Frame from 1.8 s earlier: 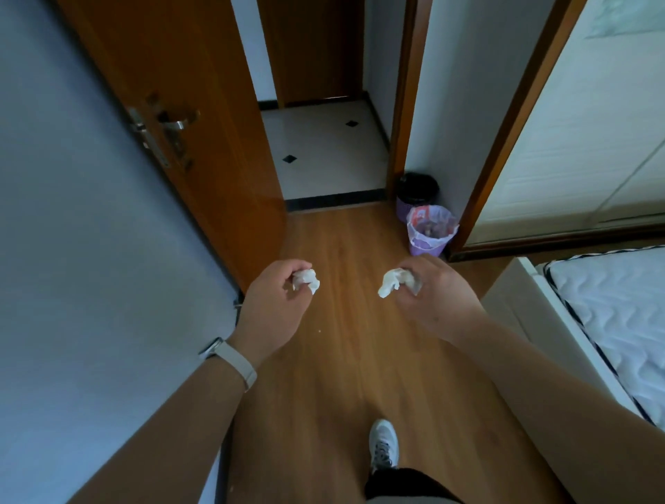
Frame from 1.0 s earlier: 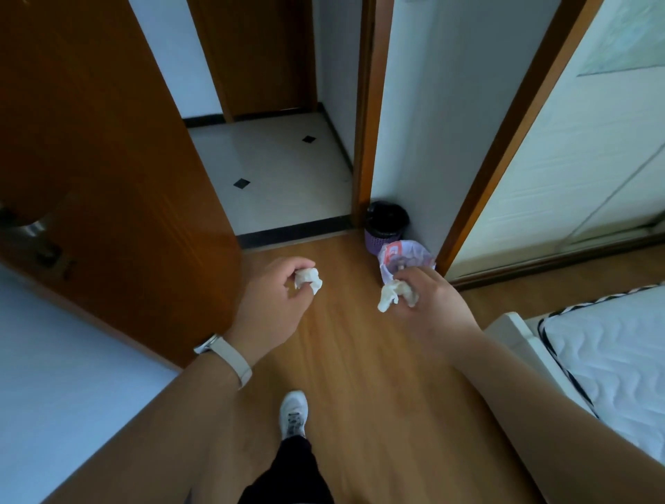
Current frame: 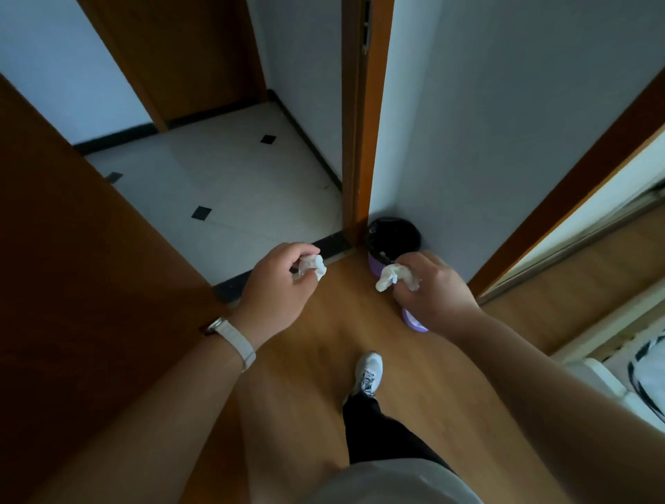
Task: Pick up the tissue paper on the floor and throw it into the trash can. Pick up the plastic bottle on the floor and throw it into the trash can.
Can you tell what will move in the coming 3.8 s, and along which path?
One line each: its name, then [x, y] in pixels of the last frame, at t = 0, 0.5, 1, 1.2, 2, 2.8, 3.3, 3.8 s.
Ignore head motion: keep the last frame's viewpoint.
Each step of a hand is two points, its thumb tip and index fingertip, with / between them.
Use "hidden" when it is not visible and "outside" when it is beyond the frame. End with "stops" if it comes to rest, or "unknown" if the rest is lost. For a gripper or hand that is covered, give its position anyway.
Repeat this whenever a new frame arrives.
small crumpled white tissue: [312, 266] [361, 167] [378, 168] [381, 181] [381, 238] [402, 188] hidden hidden
long crumpled white tissue: [396, 275] [422, 185] [425, 181] [419, 192] [398, 249] [398, 193] hidden hidden
left hand: [315, 271]/[318, 252] [362, 168]/[366, 157] [377, 168]/[383, 162] [381, 181]/[385, 177] [380, 238]/[382, 236] [390, 194]/[394, 190] [407, 140]/[417, 135] [464, 144]/[483, 138]
right hand: [397, 284]/[396, 274] [425, 187]/[423, 176] [424, 182]/[426, 176] [418, 197]/[420, 193] [399, 253]/[402, 247] [408, 200]/[416, 200] [425, 146]/[439, 148] [486, 161]/[513, 160]

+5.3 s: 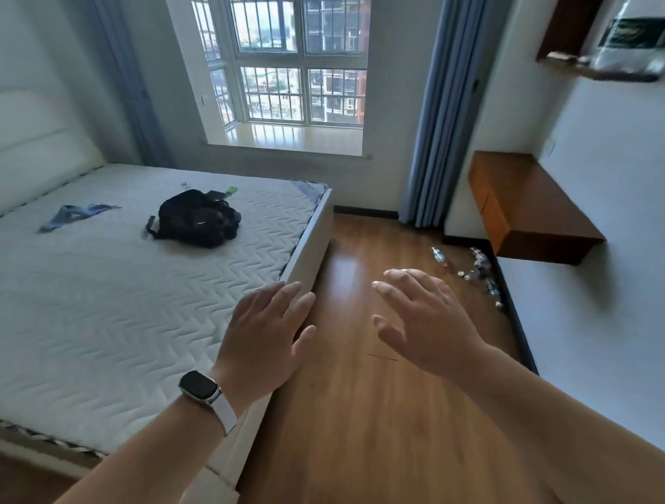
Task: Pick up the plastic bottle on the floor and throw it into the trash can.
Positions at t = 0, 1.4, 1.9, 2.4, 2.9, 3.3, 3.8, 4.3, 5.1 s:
left hand: [306, 330]/[304, 300] [392, 178]/[394, 172] [412, 171]/[415, 164] [404, 153]/[408, 146] [413, 149]/[417, 143] [431, 149]/[434, 145] [438, 169]/[442, 167] [438, 222]/[441, 221] [438, 258]/[445, 255]
right hand: [378, 320]/[381, 287] [426, 180]/[431, 174] [449, 169]/[455, 167] [438, 151]/[444, 149] [441, 147]/[447, 147] [453, 146]/[458, 149] [455, 168]/[460, 171] [452, 224]/[457, 226] [469, 267]/[481, 269]

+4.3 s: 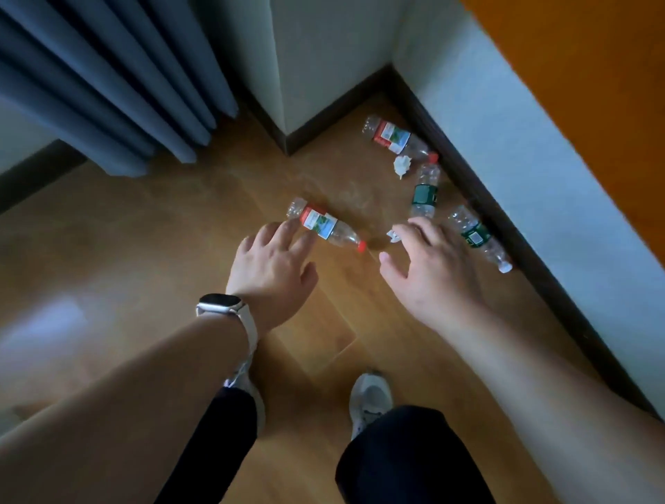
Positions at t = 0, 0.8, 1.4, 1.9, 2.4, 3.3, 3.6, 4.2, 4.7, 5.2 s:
red-capped plastic bottle with red label: [326, 225] [325, 227] [324, 225] [277, 228] hidden hidden hidden hidden hidden hidden
clear plastic bottle with green label: [425, 197] [425, 198] [401, 200] [378, 219] [458, 113] hidden hidden hidden hidden hidden
left hand: [312, 263]/[311, 230] [328, 240]/[334, 215] [331, 237]/[319, 213] [291, 251]/[268, 231] unknown
right hand: [387, 255]/[398, 233] [407, 214]/[433, 201] [392, 225]/[406, 210] [370, 258]/[396, 223] unknown

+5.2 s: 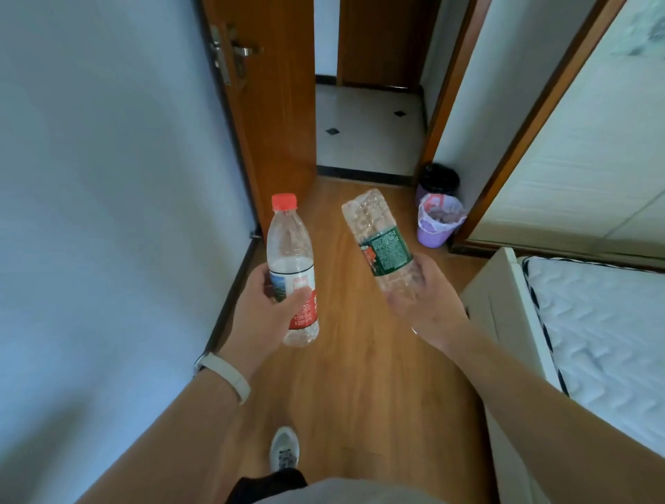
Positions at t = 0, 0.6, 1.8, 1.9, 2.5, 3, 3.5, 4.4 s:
red-capped plastic bottle with red label: [292, 271] [275, 168] [392, 72] [396, 66] [412, 52] [448, 79] [464, 115] [449, 200]
clear plastic bottle with green label: [386, 253] [349, 168] [437, 85] [438, 74] [449, 67] [476, 98] [482, 133] [453, 213]
left hand: [308, 287]/[284, 265] [286, 184]/[276, 168] [395, 86]/[392, 78] [397, 82]/[396, 72] [411, 65]/[413, 59] [445, 87]/[447, 84] [462, 120]/[462, 119] [444, 202]/[446, 199]
right hand: [382, 292]/[399, 261] [341, 196]/[364, 177] [426, 100]/[443, 91] [427, 85]/[445, 83] [437, 76]/[456, 73] [463, 101]/[479, 104] [471, 131]/[485, 139] [443, 210]/[455, 217]

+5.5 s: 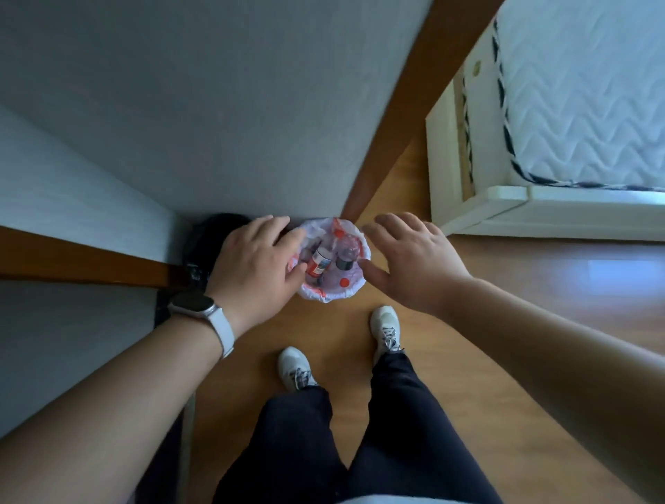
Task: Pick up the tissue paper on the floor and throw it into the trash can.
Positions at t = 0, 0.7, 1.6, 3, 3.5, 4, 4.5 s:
left hand: [298, 265]/[293, 234] outside outside outside outside outside outside
right hand: [364, 263]/[366, 228] outside outside outside outside outside outside

